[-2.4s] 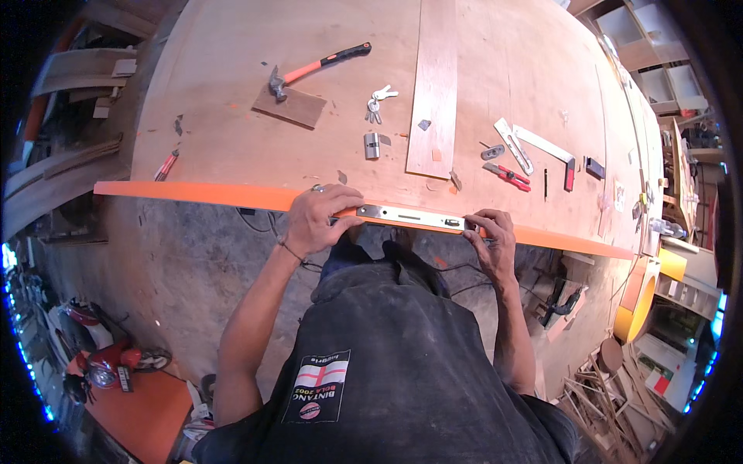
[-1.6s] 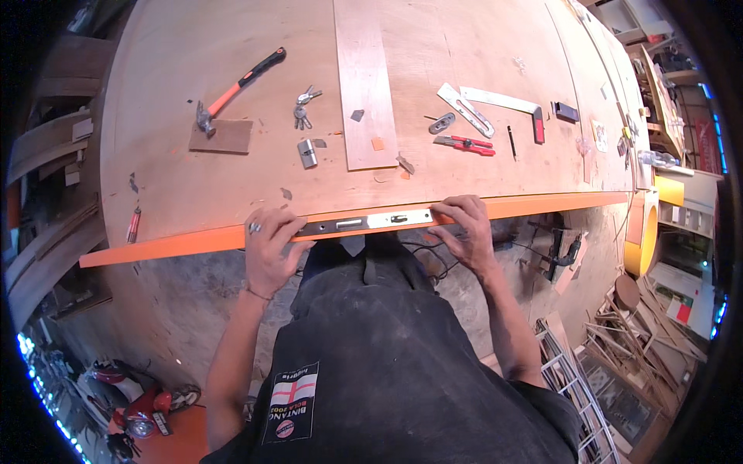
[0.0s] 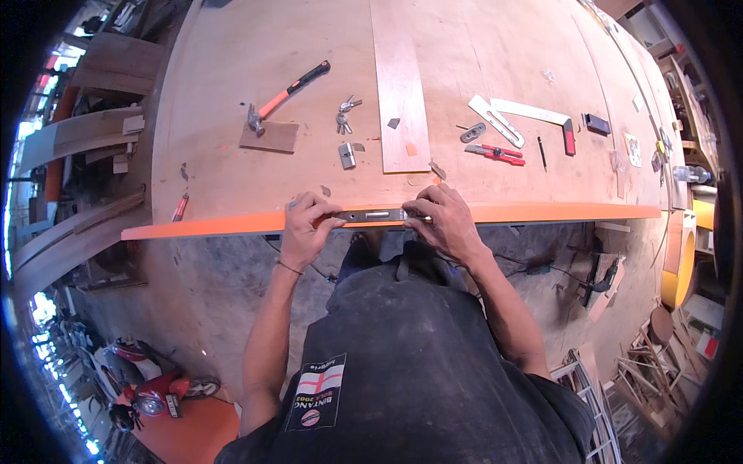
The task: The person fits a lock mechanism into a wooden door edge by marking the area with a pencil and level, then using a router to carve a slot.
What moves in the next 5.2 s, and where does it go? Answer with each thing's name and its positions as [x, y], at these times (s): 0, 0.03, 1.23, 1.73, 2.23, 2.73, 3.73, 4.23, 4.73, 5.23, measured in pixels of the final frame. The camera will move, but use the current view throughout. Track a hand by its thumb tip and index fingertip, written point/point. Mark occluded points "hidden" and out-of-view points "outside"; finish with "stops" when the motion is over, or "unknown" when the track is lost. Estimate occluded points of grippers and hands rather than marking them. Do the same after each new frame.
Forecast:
metal mortise lock body: [384, 216] [384, 216] [378, 214] [380, 212] [379, 209] [375, 211] [537, 202] [537, 203] [533, 202] [526, 192]
left hand: [339, 222]/[338, 210] [340, 222]/[338, 210] [346, 226]/[340, 212] [341, 220]/[339, 209] [338, 215]/[336, 202] [337, 219]/[333, 205] [373, 242]/[371, 233] [406, 243]/[405, 231] [386, 241]/[387, 236] [394, 237]/[396, 230]
right hand: [409, 225]/[410, 207] [410, 225]/[410, 207] [407, 222]/[406, 207] [413, 214]/[411, 204] [412, 214]/[411, 199] [409, 215]/[409, 207] [542, 208]/[529, 206] [542, 207]/[529, 211] [540, 207]/[524, 208] [535, 199]/[518, 199]

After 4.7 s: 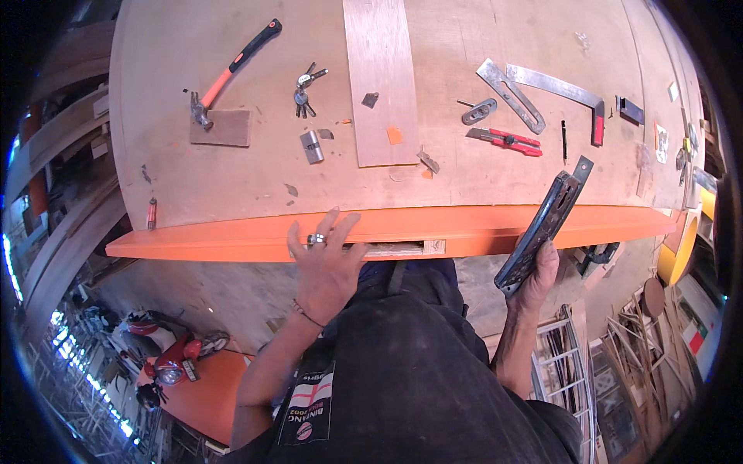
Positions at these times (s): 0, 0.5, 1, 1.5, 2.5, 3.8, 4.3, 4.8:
metal mortise lock body: [542, 229] [537, 218] [532, 210] [532, 209] [532, 204] [554, 70] [539, 56] [537, 51]
left hand: [362, 258]/[362, 252] [371, 250]/[374, 242] [374, 238]/[377, 231] [379, 238]/[372, 226] [361, 227]/[356, 223] [313, 232]/[304, 225] [320, 240]/[316, 237] [342, 233]/[333, 235]
right hand: [550, 241]/[530, 230] [546, 232]/[525, 224] [540, 224]/[520, 214] [539, 222]/[521, 212] [541, 220]/[523, 211] [573, 72]/[563, 77] [553, 53]/[553, 57] [554, 55]/[553, 53]

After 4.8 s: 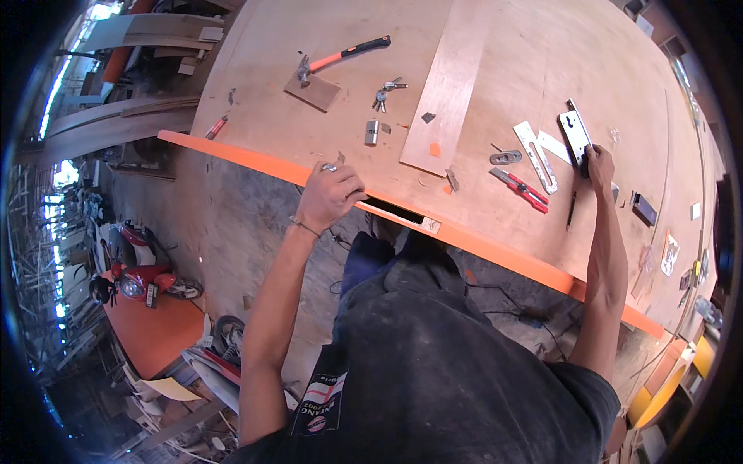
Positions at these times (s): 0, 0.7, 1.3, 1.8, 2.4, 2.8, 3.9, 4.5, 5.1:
left hand: [365, 196]/[358, 192] [427, 232]/[424, 223] [422, 244]/[436, 227] [422, 234]/[420, 226] [386, 220]/[379, 196] [408, 251]/[406, 241] [335, 203]/[313, 179] [330, 198]/[330, 191] [337, 198]/[334, 192]
right hand: [588, 145]/[589, 145] [541, 167]/[546, 151] [515, 222]/[520, 210] [515, 218]/[520, 207] [515, 219]/[520, 210] [515, 237]/[518, 226] [532, 219]/[534, 214] [552, 258]/[559, 256] [473, 311]/[477, 310]

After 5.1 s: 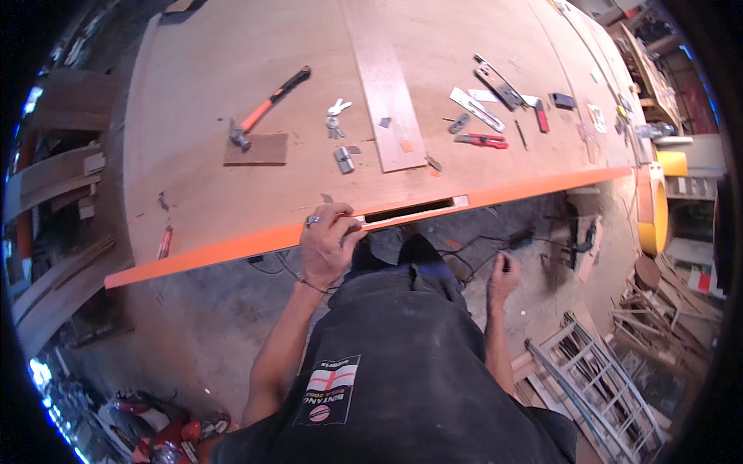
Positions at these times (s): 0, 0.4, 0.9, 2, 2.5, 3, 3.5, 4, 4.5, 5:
metal mortise lock body: [499, 86] [499, 86] [499, 86] [499, 86] [499, 86] [489, 81] [482, 122] [371, 202] [383, 211] [403, 214]
left hand: [359, 234]/[355, 229] [441, 220]/[440, 209] [463, 213]/[461, 207] [438, 215]/[439, 204] [448, 219]/[454, 209] [417, 225]/[416, 211] [379, 226]/[355, 213] [403, 202]/[407, 195] [394, 209]/[400, 204] [407, 218]/[411, 207]
right hand: [500, 255]/[502, 253] [472, 305]/[473, 306] [465, 333]/[465, 336] [547, 251]/[547, 251] [527, 114]/[533, 101] [497, 102]/[510, 90] [501, 146]/[499, 125] [424, 209]/[419, 192] [468, 204]/[469, 186] [464, 214]/[463, 197]

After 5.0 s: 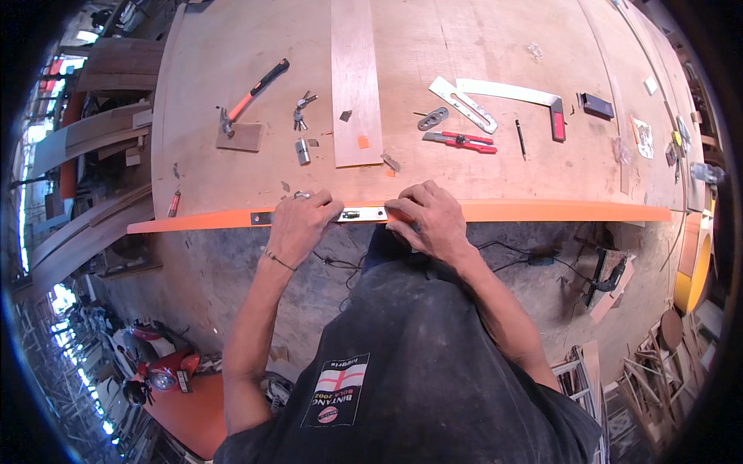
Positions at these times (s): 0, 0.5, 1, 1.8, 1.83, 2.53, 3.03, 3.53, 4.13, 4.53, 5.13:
black pencil: [521, 139] [521, 139] [521, 139] [521, 139] [521, 139] [521, 139] [521, 139] [519, 133] [427, 202] [422, 209] [425, 217]
left hand: [332, 218]/[334, 209] [330, 224]/[339, 206] [323, 232]/[343, 207] [328, 229]/[349, 205] [329, 228]/[349, 205] [328, 225]/[349, 203] [340, 215]/[352, 199] stops
right hand: [395, 225]/[395, 207] [395, 227]/[392, 210] [397, 231]/[399, 212] [398, 227]/[400, 213] [398, 227]/[400, 213] [399, 223]/[400, 213] [403, 217]/[407, 204] [513, 137]/[527, 135] [425, 198]/[425, 197] [413, 211]/[415, 210] [414, 217]/[416, 213]

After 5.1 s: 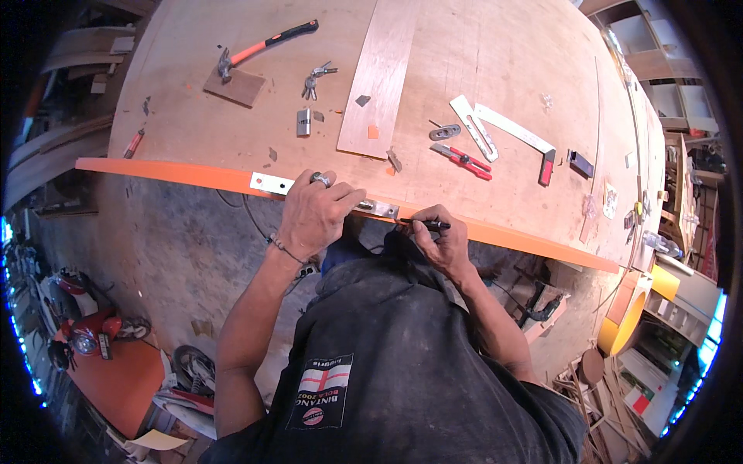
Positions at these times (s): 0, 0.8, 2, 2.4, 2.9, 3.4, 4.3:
metal mortise lock body: [326, 196] [328, 196] [407, 76] [408, 100] [414, 104] stops
black pencil: [425, 224] [447, 206] [532, 167] [522, 182] stops
left hand: [341, 204]/[362, 191] [338, 202]/[354, 191] [382, 58]/[373, 47] [401, 86]/[386, 76] [433, 65]/[424, 41] [545, 408]/[587, 396] [357, 215]/[361, 210]
right hand: [413, 222]/[415, 218] [439, 202]/[438, 198] [519, 169]/[517, 158] [538, 199]/[549, 189] [384, 342]/[388, 344] [413, 315]/[410, 318] [429, 297]/[425, 299]

